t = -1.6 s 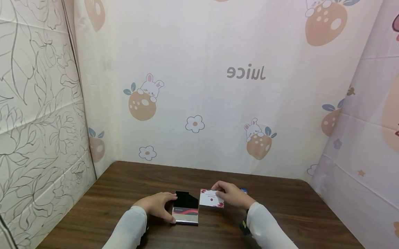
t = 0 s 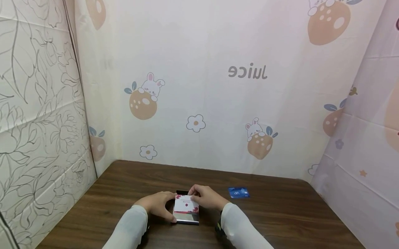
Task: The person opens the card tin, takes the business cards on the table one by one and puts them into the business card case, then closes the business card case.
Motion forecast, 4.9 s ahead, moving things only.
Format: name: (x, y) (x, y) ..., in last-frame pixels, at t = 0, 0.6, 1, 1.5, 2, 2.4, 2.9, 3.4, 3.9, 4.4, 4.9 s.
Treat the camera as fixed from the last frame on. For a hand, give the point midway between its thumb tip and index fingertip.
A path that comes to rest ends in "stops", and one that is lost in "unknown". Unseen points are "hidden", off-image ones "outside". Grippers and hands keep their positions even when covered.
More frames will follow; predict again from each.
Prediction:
right hand: (196, 199) (196, 204) (195, 209) (195, 211) (195, 212) (195, 213) (196, 209) (205, 205) (217, 202) (232, 196) (240, 193)

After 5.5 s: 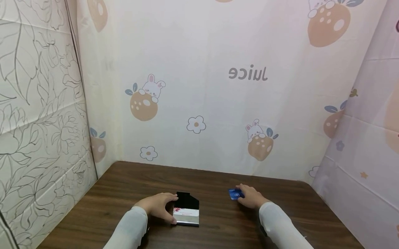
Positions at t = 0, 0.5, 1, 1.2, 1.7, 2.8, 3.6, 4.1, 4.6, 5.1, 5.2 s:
blue VIP card: (237, 194) (238, 194) (237, 197) (238, 197) (238, 199) (239, 199) (238, 197) (233, 196) (222, 193) (201, 195) (198, 196)
right hand: (243, 194) (245, 196) (245, 198) (246, 198) (249, 202) (250, 202) (248, 195) (243, 193) (231, 190) (211, 192) (207, 193)

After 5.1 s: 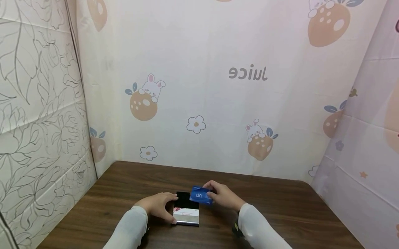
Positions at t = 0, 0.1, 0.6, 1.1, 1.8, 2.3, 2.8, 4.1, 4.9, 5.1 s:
blue VIP card: (201, 195) (198, 195) (189, 200) (187, 204) (186, 210) stops
right hand: (211, 192) (207, 193) (198, 197) (196, 201) (195, 209) (195, 213) (201, 213) (205, 218) stops

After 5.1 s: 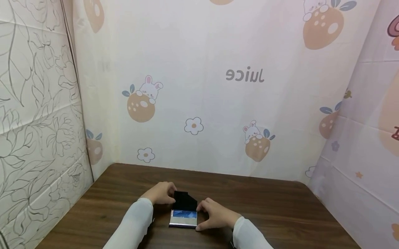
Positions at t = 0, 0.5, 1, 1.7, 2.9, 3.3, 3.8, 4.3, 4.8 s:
navy and silver business card case: (184, 218) (184, 217) (184, 216) (184, 217) (184, 218) (184, 219) (186, 219) (193, 217) (200, 218)
left hand: (182, 197) (181, 194) (180, 204) (178, 216) (180, 219) (179, 220) (181, 220) (188, 218) (196, 219)
right hand: (203, 221) (203, 221) (201, 215) (201, 213) (201, 220) (199, 222) (200, 221) (207, 220) (215, 220)

